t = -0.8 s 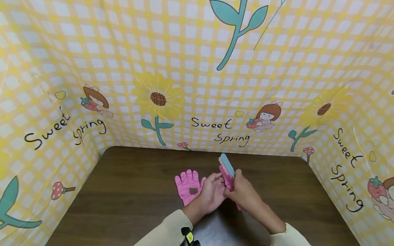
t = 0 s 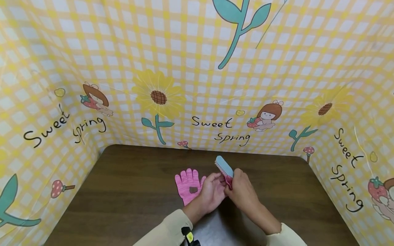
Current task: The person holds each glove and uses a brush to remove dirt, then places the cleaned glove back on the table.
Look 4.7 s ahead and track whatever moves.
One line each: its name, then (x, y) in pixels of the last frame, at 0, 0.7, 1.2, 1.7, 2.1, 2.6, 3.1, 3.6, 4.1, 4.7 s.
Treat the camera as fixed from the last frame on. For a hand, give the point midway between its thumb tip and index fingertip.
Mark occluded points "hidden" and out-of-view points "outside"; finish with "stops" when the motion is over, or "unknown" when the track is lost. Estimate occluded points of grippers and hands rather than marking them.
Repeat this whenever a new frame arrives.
light blue brush: (227, 169) (226, 167) (228, 166) (252, 155) (255, 160) (249, 160) (250, 163) (236, 174) (235, 177) (240, 177)
right hand: (223, 181) (226, 179) (227, 177) (231, 171) (235, 173) (230, 171) (241, 172) (232, 185) (233, 186) (236, 186)

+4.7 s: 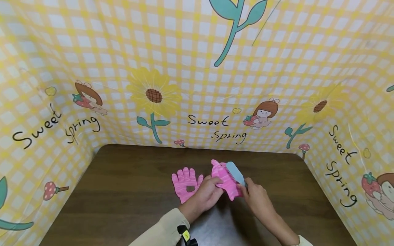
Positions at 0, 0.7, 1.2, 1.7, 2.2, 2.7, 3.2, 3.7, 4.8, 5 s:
light blue brush: (237, 175) (242, 175) (247, 175) (238, 174) (233, 176) (237, 176) (239, 175) (243, 174) (235, 175) (236, 175)
right hand: (233, 184) (237, 183) (243, 184) (234, 183) (229, 186) (232, 185) (234, 183) (238, 182) (230, 184) (232, 183)

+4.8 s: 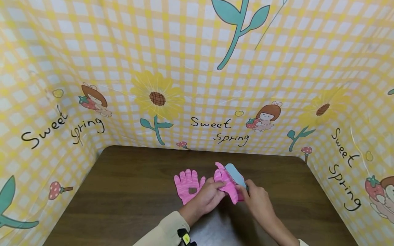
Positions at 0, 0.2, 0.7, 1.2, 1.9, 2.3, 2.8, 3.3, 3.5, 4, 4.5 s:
light blue brush: (237, 177) (239, 177) (242, 176) (245, 176) (235, 180) (238, 178) (243, 178) (246, 176) (252, 174) (236, 177) (237, 177)
right hand: (232, 186) (234, 185) (236, 185) (240, 183) (231, 188) (234, 187) (238, 186) (241, 183) (247, 181) (232, 187) (233, 185)

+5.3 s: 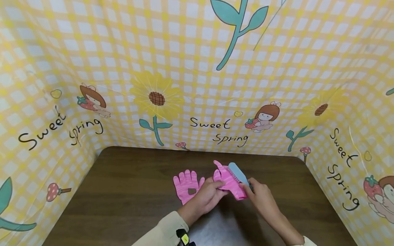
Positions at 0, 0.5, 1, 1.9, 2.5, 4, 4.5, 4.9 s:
light blue brush: (240, 176) (242, 175) (249, 172) (236, 177) (239, 176) (246, 174) (234, 178) (233, 179)
right hand: (235, 184) (236, 183) (242, 180) (232, 186) (235, 184) (241, 181) (228, 188) (228, 187)

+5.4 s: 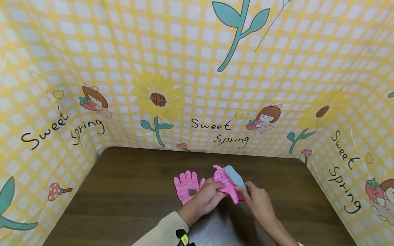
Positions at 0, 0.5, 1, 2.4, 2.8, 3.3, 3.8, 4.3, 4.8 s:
light blue brush: (237, 179) (240, 178) (242, 177) (234, 179) (238, 178) (241, 177) (243, 176) (252, 176) (234, 180)
right hand: (232, 187) (235, 186) (237, 185) (229, 188) (232, 186) (236, 186) (238, 183) (245, 183) (229, 188)

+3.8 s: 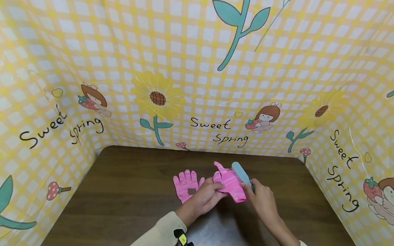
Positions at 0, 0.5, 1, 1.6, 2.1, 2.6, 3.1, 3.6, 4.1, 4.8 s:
pink knit glove: (230, 182) (227, 182) (225, 184) (228, 183) (231, 181) (226, 180) (214, 172) (194, 170) (174, 175) (199, 182)
light blue brush: (243, 176) (252, 175) (234, 179) (239, 178) (245, 175) (256, 174) (258, 174) (258, 176) (257, 177) (258, 179)
left hand: (219, 178) (217, 177) (218, 176) (218, 178) (219, 178) (215, 175) (203, 166) (184, 162) (164, 167) (190, 173)
right hand: (237, 183) (244, 182) (229, 188) (233, 186) (239, 182) (249, 180) (251, 181) (253, 184) (252, 185) (252, 187)

